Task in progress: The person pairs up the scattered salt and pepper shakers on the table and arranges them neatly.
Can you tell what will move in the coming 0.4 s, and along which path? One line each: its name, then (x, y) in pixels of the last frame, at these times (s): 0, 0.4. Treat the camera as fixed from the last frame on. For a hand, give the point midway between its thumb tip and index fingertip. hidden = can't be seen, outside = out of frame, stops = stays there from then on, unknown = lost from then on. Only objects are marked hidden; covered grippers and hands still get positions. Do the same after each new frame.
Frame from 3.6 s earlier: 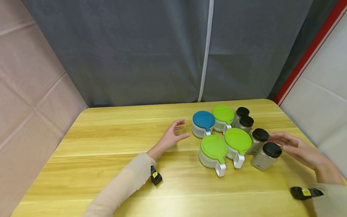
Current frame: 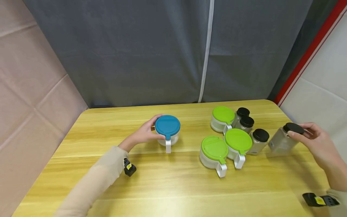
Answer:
white seasoning pot with blue lid: (168, 130) (156, 125)
glass shaker with black cap: (285, 139) (289, 128)
left hand: (165, 125) (153, 121)
right hand: (295, 131) (299, 119)

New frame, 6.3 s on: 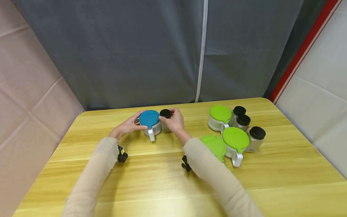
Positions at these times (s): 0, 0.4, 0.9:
left hand: (145, 118) (145, 117) (144, 105)
right hand: (164, 114) (164, 113) (166, 105)

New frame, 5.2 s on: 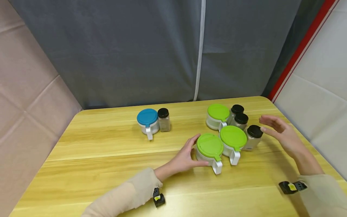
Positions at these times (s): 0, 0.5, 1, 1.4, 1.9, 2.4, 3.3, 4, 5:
white seasoning pot with green lid: (209, 150) (209, 151) (209, 150) (209, 150) (210, 151) (209, 150) (201, 150) (190, 148) (174, 143)
glass shaker with black cap: (252, 138) (252, 138) (252, 138) (252, 138) (252, 138) (252, 137) (256, 137) (263, 132) (257, 127)
left hand: (205, 148) (206, 147) (208, 146) (209, 146) (210, 146) (210, 146) (201, 146) (188, 144) (172, 139)
right hand: (263, 123) (263, 127) (257, 132) (255, 132) (254, 132) (255, 132) (262, 131) (271, 126) (263, 119)

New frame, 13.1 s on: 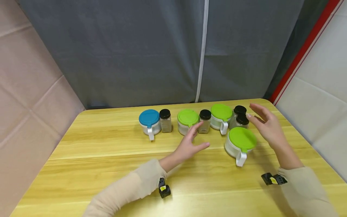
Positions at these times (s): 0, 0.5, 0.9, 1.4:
left hand: (206, 133) (217, 141) (225, 144) (230, 142)
right hand: (250, 109) (254, 115) (251, 118) (250, 120)

